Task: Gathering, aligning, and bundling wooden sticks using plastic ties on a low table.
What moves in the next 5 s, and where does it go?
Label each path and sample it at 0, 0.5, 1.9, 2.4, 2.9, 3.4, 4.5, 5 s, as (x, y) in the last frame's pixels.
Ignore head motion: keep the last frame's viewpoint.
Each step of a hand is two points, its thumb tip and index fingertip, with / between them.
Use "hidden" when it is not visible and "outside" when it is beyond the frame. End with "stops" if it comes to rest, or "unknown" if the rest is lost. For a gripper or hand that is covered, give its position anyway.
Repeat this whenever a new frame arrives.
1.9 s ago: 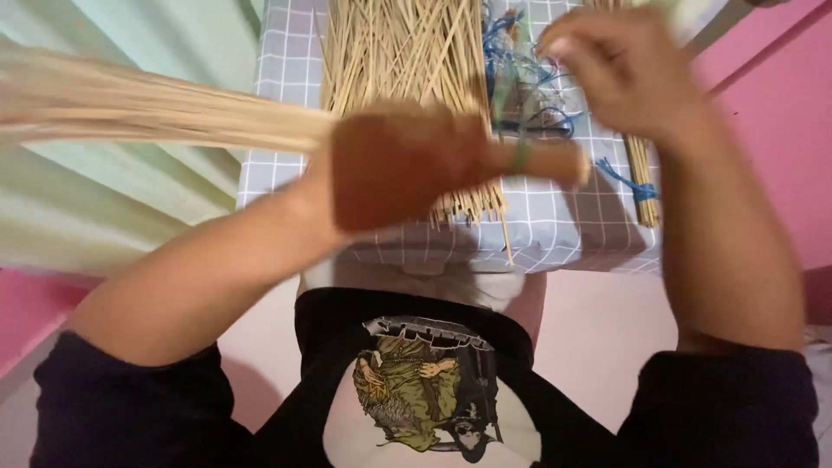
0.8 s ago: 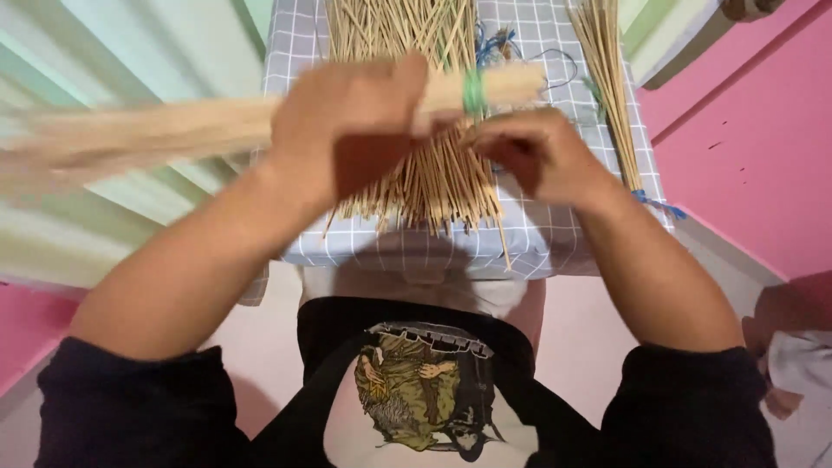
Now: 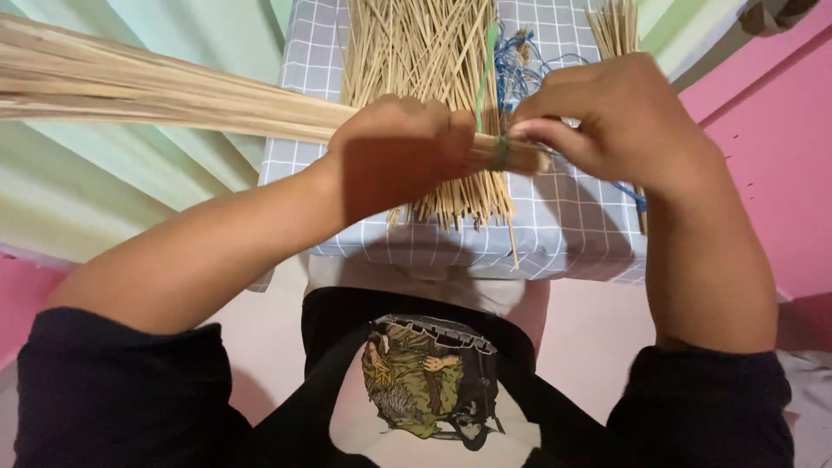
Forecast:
bundle of wooden sticks with green tie: (260, 110) (252, 112) (247, 136) (241, 144) (235, 156) (267, 92) (467, 110) (454, 110)
green plastic tie: (501, 152) (482, 132) (458, 158) (474, 197) (464, 150) (481, 194) (491, 243) (472, 236)
left hand: (482, 153)/(436, 130) (440, 111)/(405, 119) (430, 137)/(393, 140) (455, 179)/(519, 187) (437, 160)/(406, 144) (464, 178)/(440, 158) (477, 260)/(495, 235) (462, 252)/(469, 236)
right hand: (523, 127)/(520, 132) (515, 132)/(522, 157) (474, 235)/(454, 214) (520, 140)/(494, 137) (491, 186)/(491, 199) (495, 196)/(492, 192) (491, 252)/(492, 255) (466, 248)/(466, 246)

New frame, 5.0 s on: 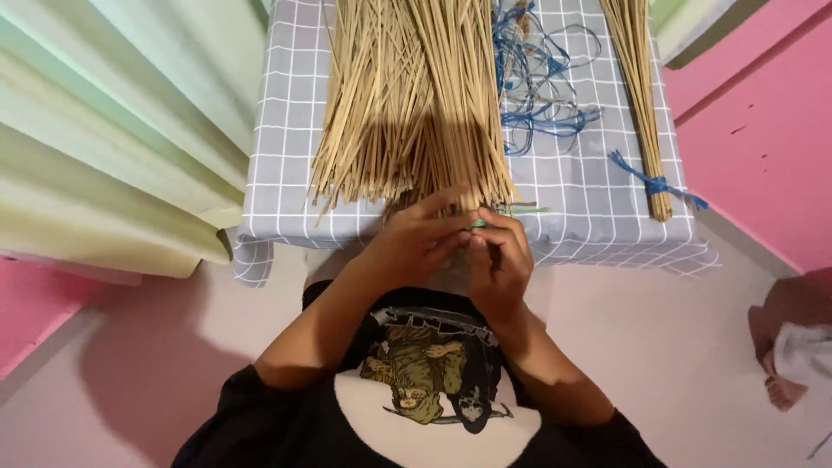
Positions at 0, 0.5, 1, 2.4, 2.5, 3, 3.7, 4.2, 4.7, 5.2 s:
bundle of wooden sticks with green tie: (455, 91) (447, 130) (443, 139) (430, 91) (429, 95) (434, 127) (447, 137) (434, 133) (432, 130) (431, 115)
green plastic tie: (477, 222) (461, 228) (461, 226) (455, 226) (456, 226) (462, 215) (475, 237) (463, 224) (483, 213) (471, 226)
left hand: (467, 239)/(474, 222) (443, 232)/(445, 227) (455, 232)/(452, 227) (446, 218)/(440, 213) (447, 210)/(445, 202) (453, 214)/(445, 238) (452, 226)/(458, 226) (440, 212)/(438, 213) (419, 192)/(418, 188) (445, 199)/(435, 164)
right hand: (471, 234)/(471, 233) (482, 264)/(479, 220) (509, 250)/(487, 220) (464, 233)/(482, 203) (472, 223)/(509, 180) (467, 219)/(457, 200) (472, 214)/(463, 217) (488, 220)/(483, 220) (526, 213)/(525, 216) (462, 243)/(480, 214)

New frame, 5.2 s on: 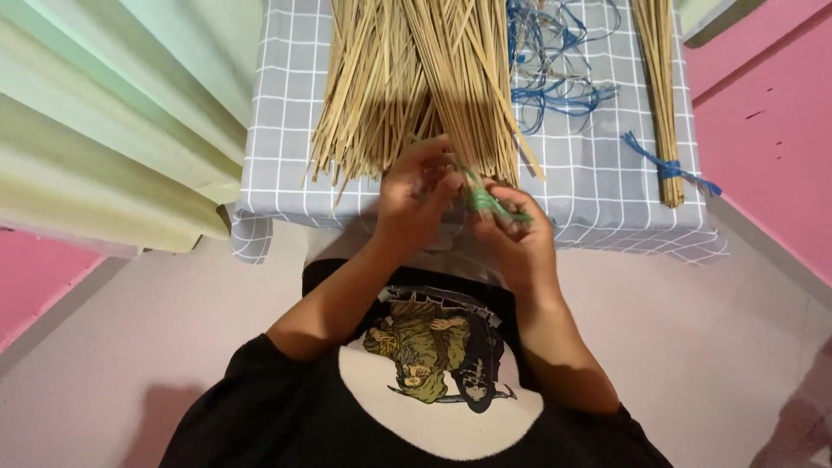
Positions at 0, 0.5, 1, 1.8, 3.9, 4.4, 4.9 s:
bundle of wooden sticks with green tie: (446, 85) (457, 68) (609, 48) (648, 52) (633, 52) stops
green plastic tie: (482, 200) (494, 229) (602, 190) (615, 147) (684, 158) stops
small bunch of loose wooden sticks: hidden hidden hidden hidden (401, 6) outside outside
left hand: (457, 171)/(448, 135) (476, 179)/(459, 149) (474, 227)/(480, 182) (454, 237)/(459, 216) outside/(414, 10) outside outside
right hand: (472, 218)/(491, 189) (487, 258)/(507, 216) (596, 193)/(612, 152) (636, 174)/(646, 151) (501, 389)/(489, 383) (432, 377)/(445, 377) (495, 251)/(505, 237)

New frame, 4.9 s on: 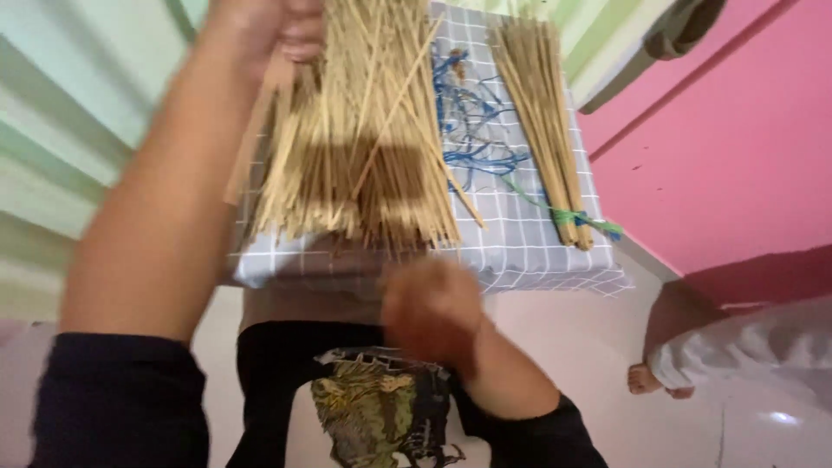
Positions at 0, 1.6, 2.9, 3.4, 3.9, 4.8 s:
small bunch of loose wooden sticks: (283, 58) (574, 112) (593, 127) (496, 118) (363, 86) (375, 95)
left hand: outside (169, 104)/(178, 98) (350, 97)/(350, 103) (377, 136)/(390, 148) (399, 160)/(401, 169) (407, 169)/(405, 187)
right hand: (438, 303)/(445, 290) (554, 128)/(539, 120) (532, 189)/(523, 187) (468, 183)/(460, 182) (410, 202)/(400, 195) (393, 199)/(386, 191)

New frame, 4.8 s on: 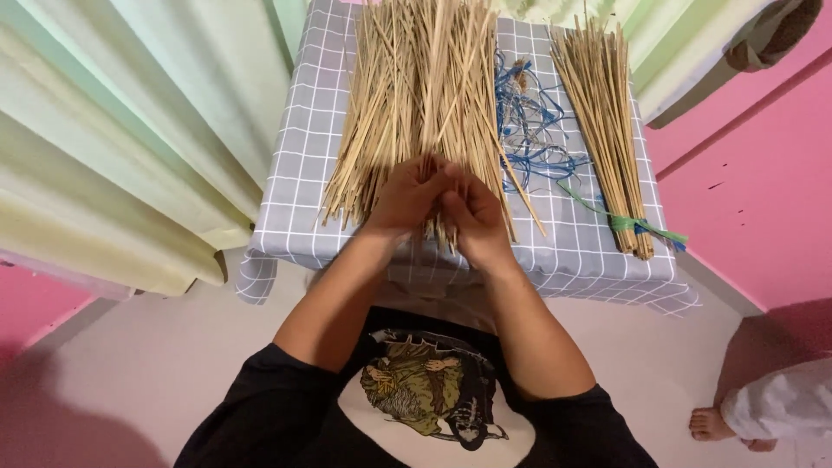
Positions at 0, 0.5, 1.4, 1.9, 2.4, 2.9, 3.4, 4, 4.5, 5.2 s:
small bunch of loose wooden sticks: (434, 91) (433, 91) (403, 98) (400, 106) (398, 106) (414, 102) (406, 100) (558, 137) (560, 131) (440, 92)
left hand: (461, 162)/(458, 180) (446, 160)/(449, 178) (414, 155)/(433, 147) (413, 156)/(434, 153) (416, 167)/(433, 155) (425, 171)/(443, 161) (425, 175)/(445, 162) (435, 179)/(456, 175) (456, 233)/(462, 222) (454, 145)/(437, 192)
right hand: (445, 191)/(439, 183) (440, 206)/(441, 193) (436, 211)/(429, 214) (446, 210)/(443, 204) (451, 212)/(440, 214) (434, 215)/(430, 203) (456, 208)/(442, 226) (448, 216)/(442, 235) (470, 203)/(470, 199) (423, 232)/(432, 263)

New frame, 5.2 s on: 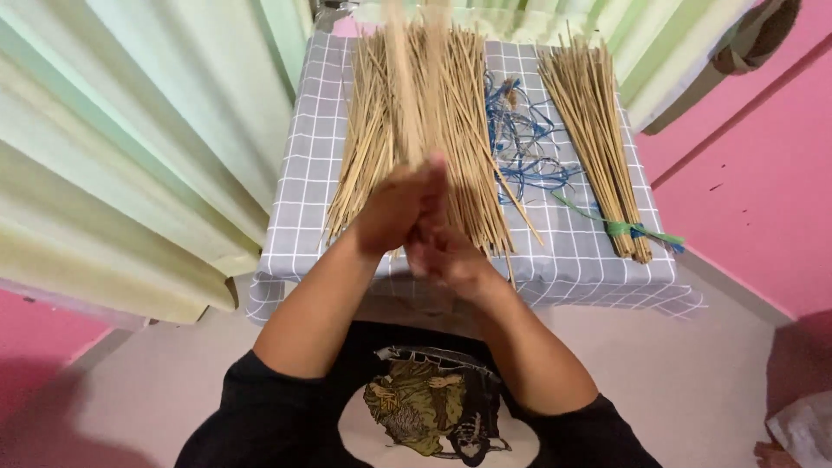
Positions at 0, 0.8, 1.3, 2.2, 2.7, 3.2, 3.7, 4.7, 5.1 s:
small bunch of loose wooden sticks: (419, 104) (451, 122) (492, 114) (679, 139) (676, 143) (687, 139) (683, 143) (666, 161) (665, 165)
left hand: (436, 155)/(422, 202) (469, 183)/(463, 215) (488, 235)/(490, 238) (351, 135)/(340, 124) (367, 122)/(354, 140) (344, 67)/(327, 86) (349, 65)/(337, 70) (310, 117)/(298, 135) (346, 102)/(323, 122)
right hand: (413, 242)/(424, 271) (476, 259)/(449, 255) (467, 233)/(473, 249) (582, 178)/(569, 202) (585, 177)/(570, 207) (591, 176)/(575, 201) (590, 175)/(574, 202) (592, 181)/(577, 208) (600, 180)/(582, 207)

